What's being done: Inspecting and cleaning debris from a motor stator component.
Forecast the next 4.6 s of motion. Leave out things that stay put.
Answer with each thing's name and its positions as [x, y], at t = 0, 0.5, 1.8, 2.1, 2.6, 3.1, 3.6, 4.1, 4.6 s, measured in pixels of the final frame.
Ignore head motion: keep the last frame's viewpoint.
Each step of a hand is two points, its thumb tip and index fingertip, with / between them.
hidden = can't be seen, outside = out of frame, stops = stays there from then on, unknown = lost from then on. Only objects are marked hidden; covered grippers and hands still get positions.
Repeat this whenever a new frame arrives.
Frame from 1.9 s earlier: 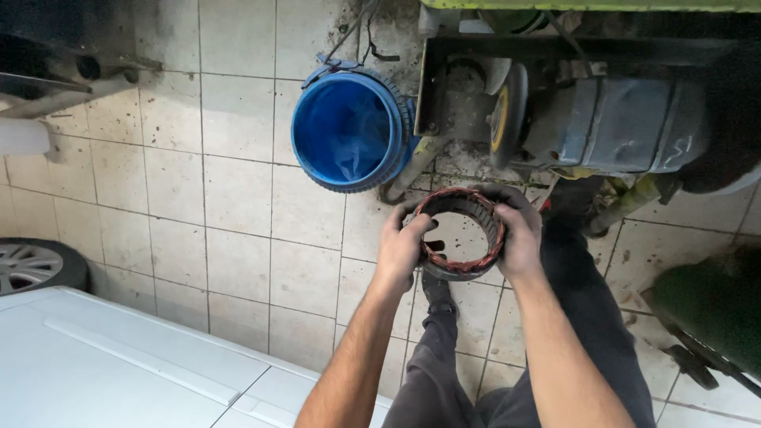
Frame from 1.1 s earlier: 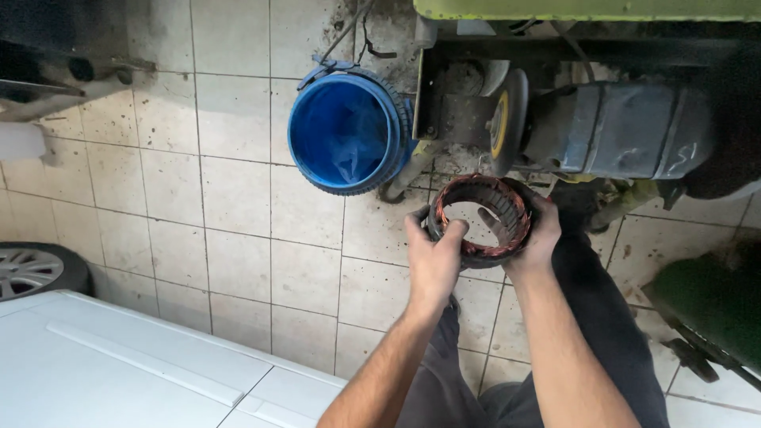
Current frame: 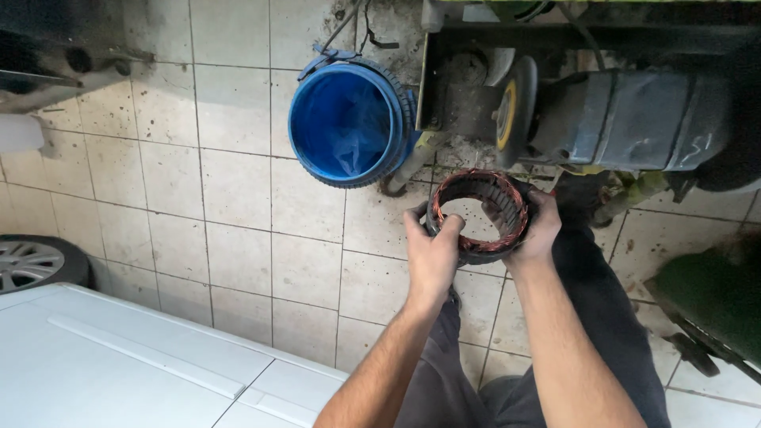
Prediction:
motor stator ring with copper windings: [478, 216] [482, 228] [514, 216] [513, 217] [516, 217] [516, 215] [517, 215] [517, 214] [523, 212]
left hand: [454, 218]/[436, 206] [452, 239]/[444, 227] [497, 230]/[518, 210] [495, 233]/[494, 215] [497, 231]/[498, 219] [495, 230]/[495, 221] [496, 230]/[494, 218] [495, 228]/[497, 221] [496, 225]/[493, 214]
right hand: [541, 192]/[507, 180] [538, 198]/[521, 189] [558, 187]/[565, 180] [562, 188]/[569, 179] [568, 191]/[566, 185] [570, 190]/[569, 188] [570, 190]/[573, 185] [568, 190]/[568, 184] [580, 194]/[578, 187]

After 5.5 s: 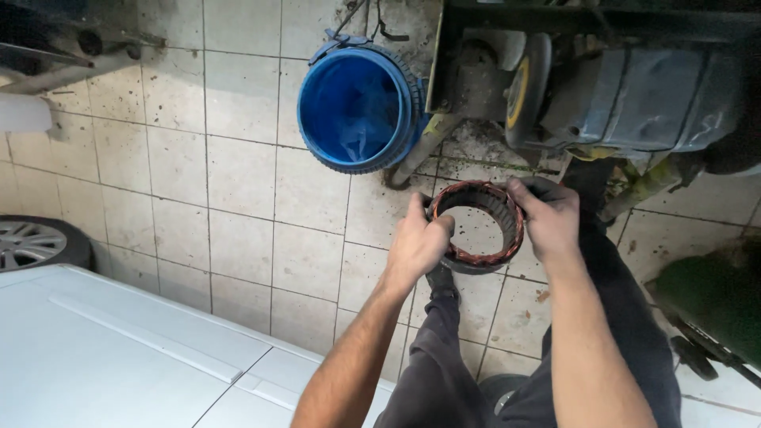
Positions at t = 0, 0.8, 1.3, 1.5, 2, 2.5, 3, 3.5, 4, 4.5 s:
motor stator ring with copper windings: [477, 226] [480, 194] [477, 199] [473, 196] [463, 175] [455, 191] [467, 212] [484, 212] [482, 198] [477, 193]
left hand: [446, 222]/[415, 196] [450, 187]/[411, 172] [446, 192]/[413, 174] [440, 182]/[412, 165] [433, 152]/[439, 147] [424, 174]/[428, 167] [434, 208]/[432, 200] [463, 228]/[443, 216] [462, 209]/[437, 203] [457, 208]/[424, 204]
right hand: [509, 186]/[511, 183] [536, 172]/[514, 164] [530, 177]/[512, 172] [531, 181]/[522, 179] [517, 183]/[509, 171] [509, 185]/[500, 169] [508, 185]/[500, 169] [523, 173]/[524, 176] [533, 173]/[522, 168] [527, 169]/[517, 163]

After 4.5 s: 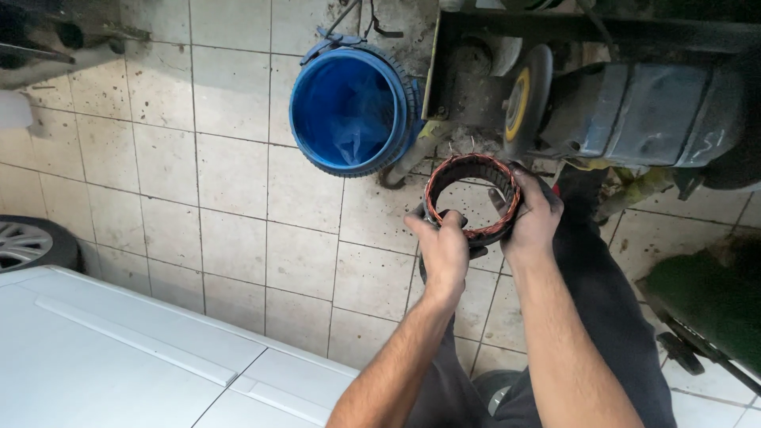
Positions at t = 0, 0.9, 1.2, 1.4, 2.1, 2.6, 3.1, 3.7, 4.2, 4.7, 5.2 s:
motor stator ring with copper windings: [472, 200] [468, 203] [462, 211] [461, 221] [497, 224] [500, 211] [480, 205] [482, 208] [481, 234] [504, 217] [516, 207]
left hand: [453, 216]/[419, 210] [449, 221]/[427, 210] [444, 230]/[421, 219] [440, 240]/[421, 226] [442, 234]/[433, 226] [480, 171]/[475, 168] [461, 166]/[456, 165] [462, 170]/[457, 168] [490, 202]/[487, 186] [468, 177]/[479, 173] [500, 175]/[495, 165]
right hand: [524, 175]/[513, 168] [517, 176]/[507, 170] [513, 181]/[503, 177] [516, 182]/[497, 178] [552, 185]/[514, 197] [552, 193]/[501, 174] [541, 193]/[483, 174] [542, 194]/[489, 172] [548, 209]/[478, 197] [573, 195]/[538, 197] [581, 201]/[591, 207]

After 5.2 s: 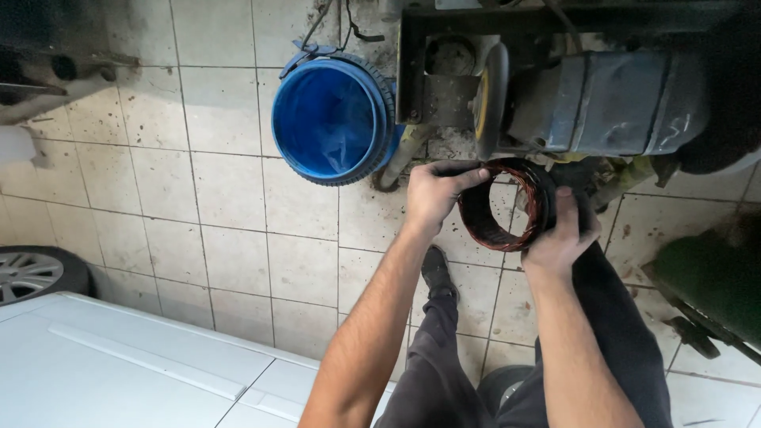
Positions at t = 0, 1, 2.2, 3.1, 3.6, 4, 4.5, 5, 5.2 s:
motor stator ring with copper windings: [505, 204] [513, 202] [517, 202] [477, 213] [453, 204] [445, 199] [442, 215] [451, 207] [453, 201]
left hand: [485, 175]/[481, 164] [480, 188]/[481, 161] [484, 198]/[488, 162] [456, 237]/[440, 203] [425, 209]/[417, 179] [417, 203]/[410, 174] [415, 220]/[409, 181] [426, 215]/[410, 180] [429, 209]/[407, 170]
right hand: [571, 194]/[583, 199] [562, 206]/[573, 197] [579, 200]/[585, 196] [541, 208]/[516, 204] [501, 184]/[490, 167] [491, 178]/[478, 164] [479, 180]/[483, 168] [485, 180]/[495, 167] [485, 176]/[493, 163]

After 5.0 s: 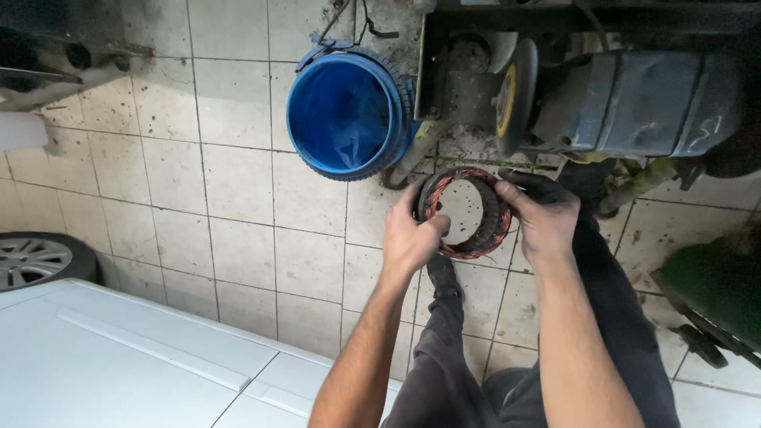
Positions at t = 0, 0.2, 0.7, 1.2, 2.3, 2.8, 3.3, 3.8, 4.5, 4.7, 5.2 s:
motor stator ring with copper windings: [465, 213] [467, 207] [469, 200] [471, 202] [455, 231] [469, 218] [465, 201] [466, 193] [462, 204] [467, 205] [469, 203]
left hand: [440, 221]/[424, 184] [444, 215]/[422, 174] [446, 209]/[423, 169] [447, 213]/[427, 166] [432, 242]/[420, 198] [448, 233]/[428, 185] [446, 214]/[420, 170] [444, 205]/[419, 161] [460, 222]/[425, 179] [480, 236]/[433, 188] [494, 239]/[438, 197]
right hand: [501, 187]/[511, 174] [501, 183]/[509, 170] [513, 178]/[503, 171] [513, 181]/[498, 172] [491, 197]/[496, 183] [506, 196]/[514, 182] [505, 179]/[503, 168] [503, 176]/[503, 163] [494, 183]/[498, 168] [501, 188]/[507, 171] [492, 191]/[503, 167]

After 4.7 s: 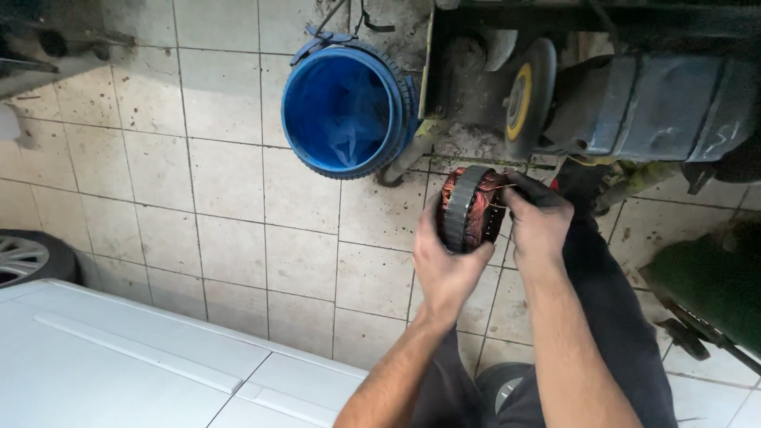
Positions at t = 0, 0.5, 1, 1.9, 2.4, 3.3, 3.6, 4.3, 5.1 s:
motor stator ring with copper windings: [472, 209] [474, 207] [473, 208] [514, 223] [514, 220] [499, 214] [503, 215] [496, 238] [481, 222]
left hand: [487, 243]/[438, 194] [500, 245]/[444, 203] [500, 246]/[443, 208] [486, 241]/[487, 213] [486, 229]/[506, 226] [469, 227]/[465, 199] [473, 227]/[470, 200] [462, 243]/[456, 209] [447, 230]/[452, 215]
right hand: [505, 191]/[511, 174] [496, 194]/[507, 169] [500, 198]/[506, 170] [562, 185]/[544, 186] [561, 180]/[548, 176] [551, 180]/[539, 178] [555, 179]/[538, 170] [530, 200]/[527, 182] [537, 187]/[524, 177]

